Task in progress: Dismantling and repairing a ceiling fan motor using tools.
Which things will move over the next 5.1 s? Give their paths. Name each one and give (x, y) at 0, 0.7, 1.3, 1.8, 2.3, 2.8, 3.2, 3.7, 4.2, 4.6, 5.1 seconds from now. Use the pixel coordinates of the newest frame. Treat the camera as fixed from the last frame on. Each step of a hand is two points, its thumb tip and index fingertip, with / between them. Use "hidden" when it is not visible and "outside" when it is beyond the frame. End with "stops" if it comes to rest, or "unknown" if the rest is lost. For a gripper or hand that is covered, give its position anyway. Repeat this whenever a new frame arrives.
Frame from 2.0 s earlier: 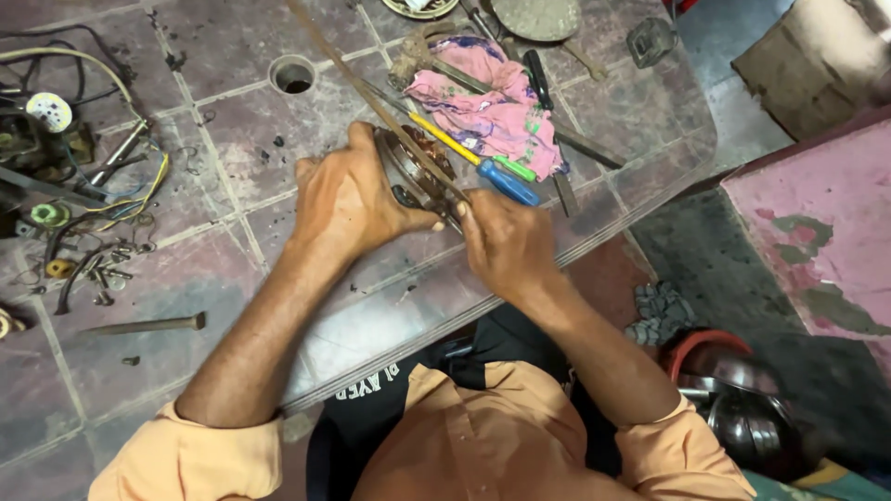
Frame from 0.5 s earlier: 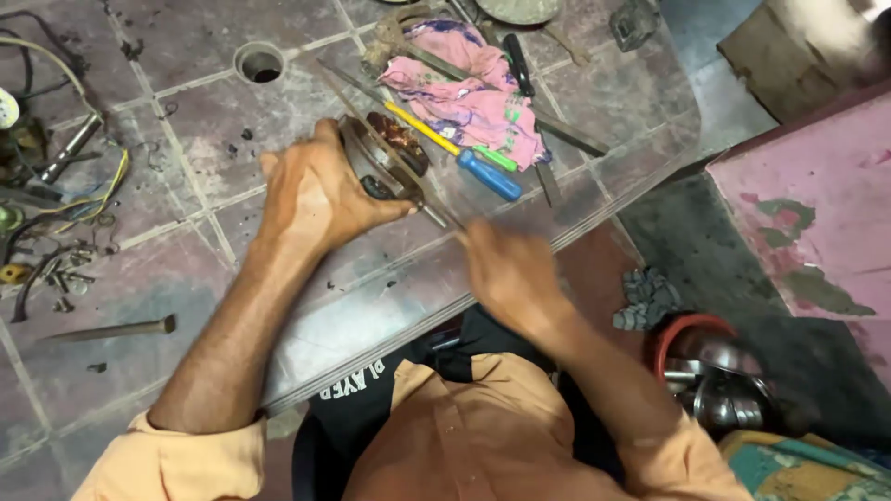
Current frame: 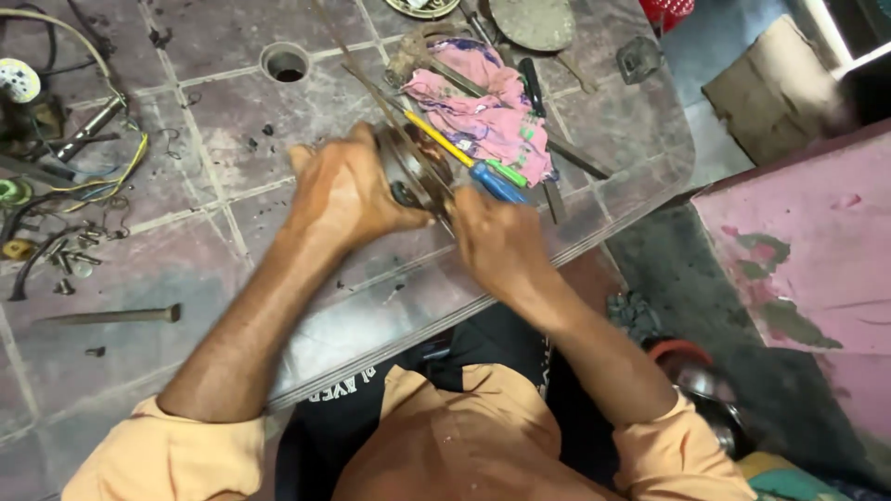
long rusty saw blade: (379, 100) (395, 130) (426, 177) (385, 132) (375, 93) (372, 88) (558, 20) (584, 51) (588, 55) (563, 51) (539, 38)
round fan motor with copper windings: (414, 170) (401, 155) (397, 156) (401, 157) (403, 155) stops
left hand: (427, 220)/(374, 150) (424, 209)/(360, 143) (418, 206)/(351, 147) (422, 210)/(352, 143) (423, 207)/(360, 145) (421, 208)/(356, 136) (425, 202)/(363, 135) (426, 206)/(368, 131) stops
right hand: (452, 207)/(463, 212) (474, 239)/(478, 234) (495, 262)/(500, 257) (468, 230)/(475, 230) (445, 192)/(455, 201) (437, 166)/(446, 173) (518, 156)/(501, 154) (540, 167)/(526, 162) (537, 164)/(557, 129) (541, 167)/(548, 138) (533, 163)/(537, 140)

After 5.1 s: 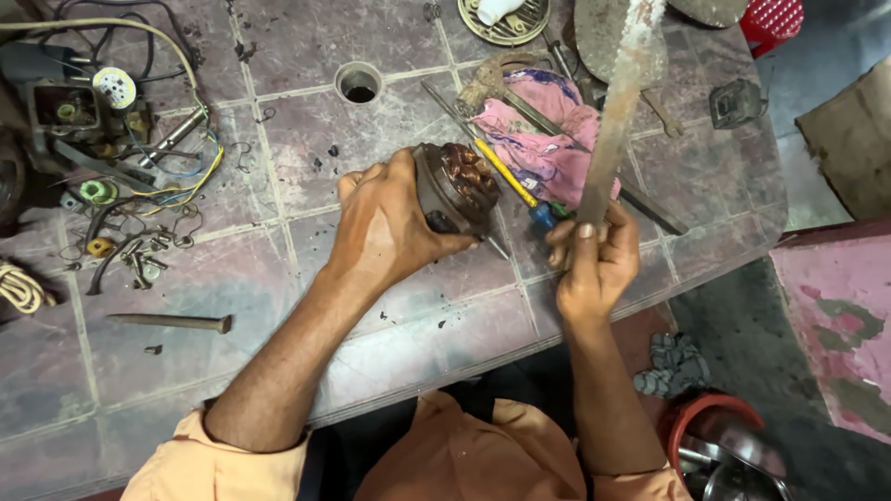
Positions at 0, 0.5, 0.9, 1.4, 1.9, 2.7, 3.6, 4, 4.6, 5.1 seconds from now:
long rusty saw blade: (622, 95) (622, 109) (441, 128) (422, 119) (464, 195) (469, 204) (525, 157) (493, 152) (479, 155) (522, 125)
left hand: (468, 250)/(423, 161) (468, 248)/(424, 164) (470, 243)/(414, 169) (471, 244)/(415, 171) (473, 248)/(421, 175) (466, 237)/(398, 166) (464, 236)/(466, 203) (488, 255)/(498, 224) (490, 255)/(498, 213) (471, 250)/(389, 131)
right hand: (589, 223)/(598, 200) (580, 235)/(591, 215) (524, 259)/(523, 206) (508, 256)/(494, 199) (529, 306)/(504, 239) (566, 338)/(538, 280) (530, 298)/(517, 275) (505, 312)/(495, 283) (551, 301)/(497, 276) (543, 246)/(553, 213)

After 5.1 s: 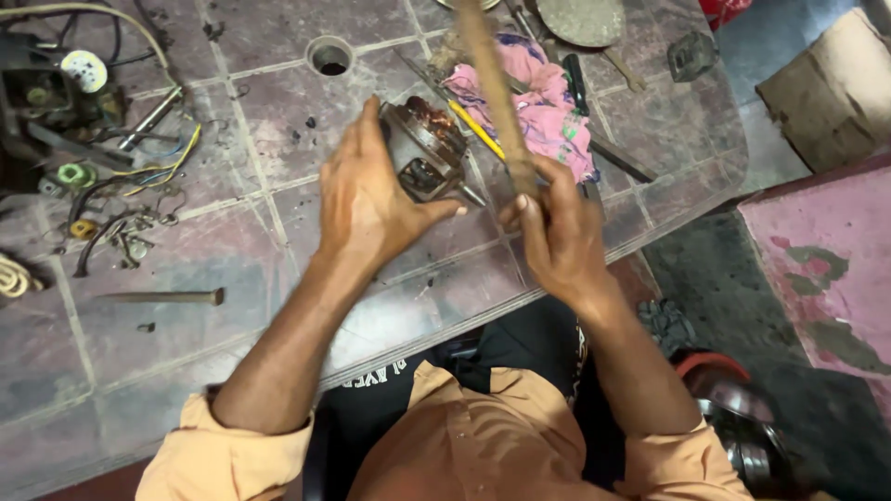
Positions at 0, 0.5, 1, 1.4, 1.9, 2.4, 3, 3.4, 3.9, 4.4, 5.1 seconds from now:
long rusty saw blade: (490, 72) (391, 91) (392, 101) (398, 114) (425, 145) (429, 162) (643, 110) (465, 148) (448, 163) (469, 186) (419, 134)
round fan motor with copper windings: (422, 147) (420, 147) (423, 147) (424, 149) (433, 158) (435, 161) (427, 151) (427, 158) (427, 154) (432, 153) (437, 162)
left hand: (455, 207)/(364, 94) (449, 192)/(387, 134) (443, 197)/(385, 137) (444, 196)/(384, 129) (450, 197)/(392, 135) (450, 212)/(389, 136) (448, 206)/(390, 124) (454, 204)/(390, 137) (455, 200)/(386, 137) (456, 192)/(393, 139) (470, 205)/(395, 150)
right hand: (523, 189)/(529, 155) (488, 198)/(471, 148) (480, 205)/(451, 148) (495, 221)/(456, 159) (488, 222)/(457, 158) (507, 264)/(475, 204) (563, 262)/(574, 222) (537, 278)/(529, 217) (539, 286)/(513, 220) (565, 304)/(526, 231) (509, 215)/(456, 139)

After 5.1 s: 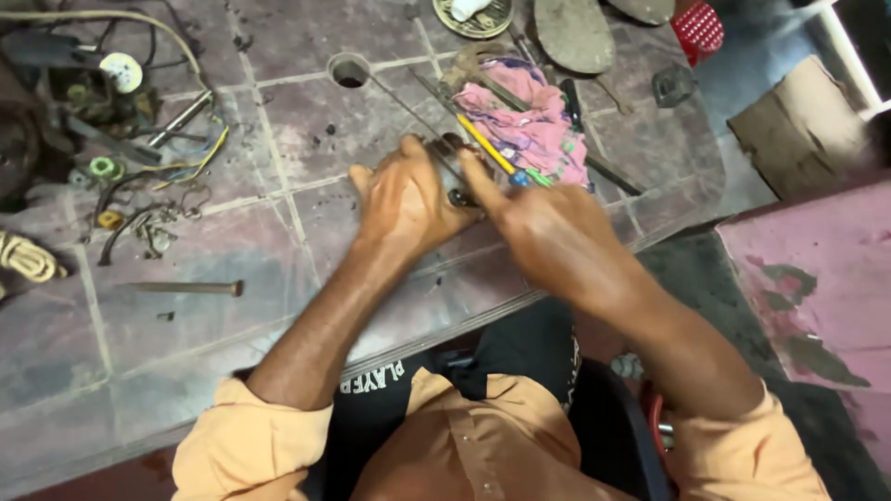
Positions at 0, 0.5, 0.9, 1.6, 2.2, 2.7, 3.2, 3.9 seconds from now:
long rusty saw blade: (443, 141) (447, 141) (451, 148) (677, 137) (520, 132) (484, 174) (426, 113) (449, 158)
round fan motor with copper windings: (452, 170) (450, 168) (472, 187) (465, 182) (469, 181) (468, 182) (460, 178) (450, 172)
left hand: (482, 211)/(413, 157) (482, 206)/(415, 152) (485, 224)/(429, 158) (476, 233)/(433, 154) (482, 231)/(437, 152) (486, 234)/(431, 154) (479, 219)/(425, 157) (469, 217)/(408, 161)
right hand: (521, 218)/(477, 147) (520, 220)/(476, 149) (539, 242)/(496, 176) (650, 228)/(604, 206) (571, 255)/(573, 213) (561, 273)/(541, 226) (521, 222)/(486, 154) (514, 216)/(517, 221)

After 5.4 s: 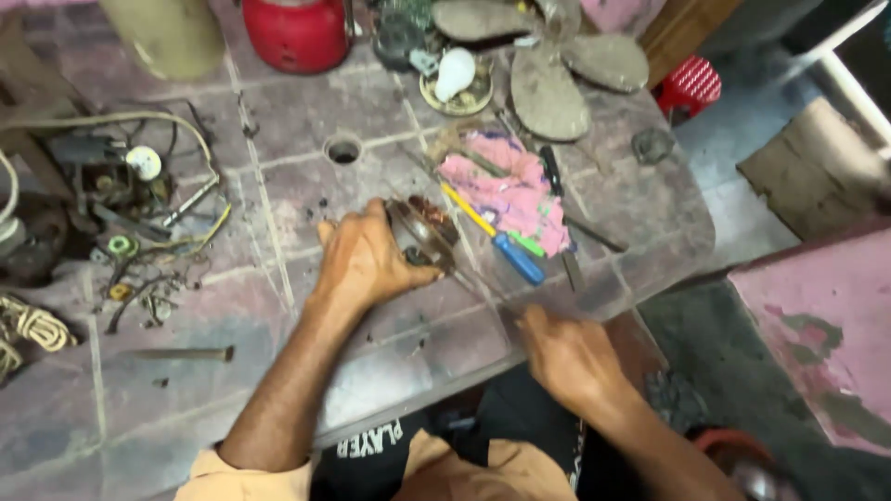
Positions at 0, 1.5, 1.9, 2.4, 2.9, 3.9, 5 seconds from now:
long rusty saw blade: (457, 267) (400, 225) (414, 230) (395, 212) (422, 236) (458, 275) (457, 259)
right hand: (524, 326)/(530, 323) (457, 266)/(466, 270) (480, 285)/(482, 286) (458, 273)/(456, 269) (502, 310)/(494, 285) (525, 340)/(535, 337) (517, 334)/(517, 322)

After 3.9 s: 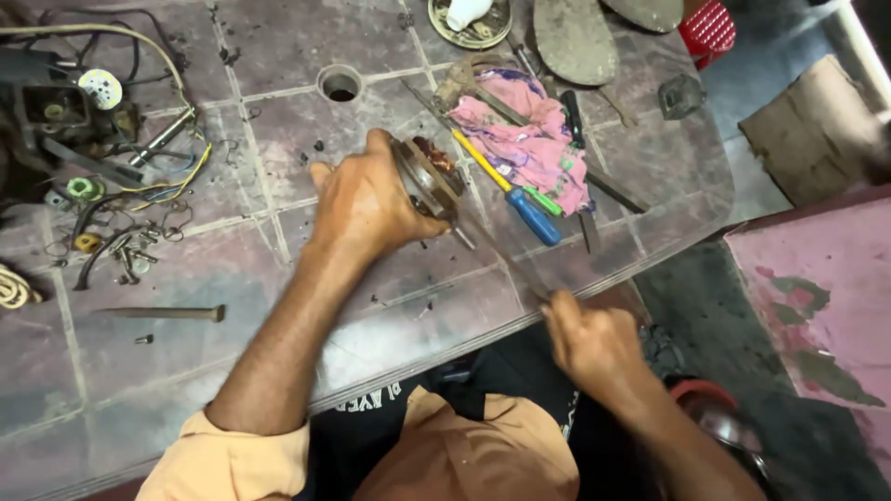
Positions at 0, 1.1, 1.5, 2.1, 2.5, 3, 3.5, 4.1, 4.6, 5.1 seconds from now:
long rusty saw blade: (476, 230) (477, 213) (411, 129) (431, 152) (397, 126) (444, 181) (421, 124) (573, 44) (532, 48) (421, 97)
round fan motor with copper windings: (426, 177) (431, 171) (430, 168) (435, 180) (428, 175) (430, 184) (449, 191) (438, 191) stops
left hand: (443, 224)/(388, 154) (447, 220)/(388, 145) (448, 219)/(386, 141) (452, 228)/(391, 155) (446, 222)/(384, 149) (439, 232)/(384, 146) (455, 236)/(404, 161) (460, 244)/(404, 156) (458, 251)/(405, 143) (452, 250)/(403, 143)
right hand: (545, 303)/(556, 301) (538, 298)/(538, 284) (491, 233)/(497, 232) (506, 258)/(509, 250) (472, 203)/(478, 208) (512, 273)/(510, 247) (484, 230)/(494, 231) (537, 109)/(530, 105) (510, 122)/(508, 96) (456, 224)/(436, 147)

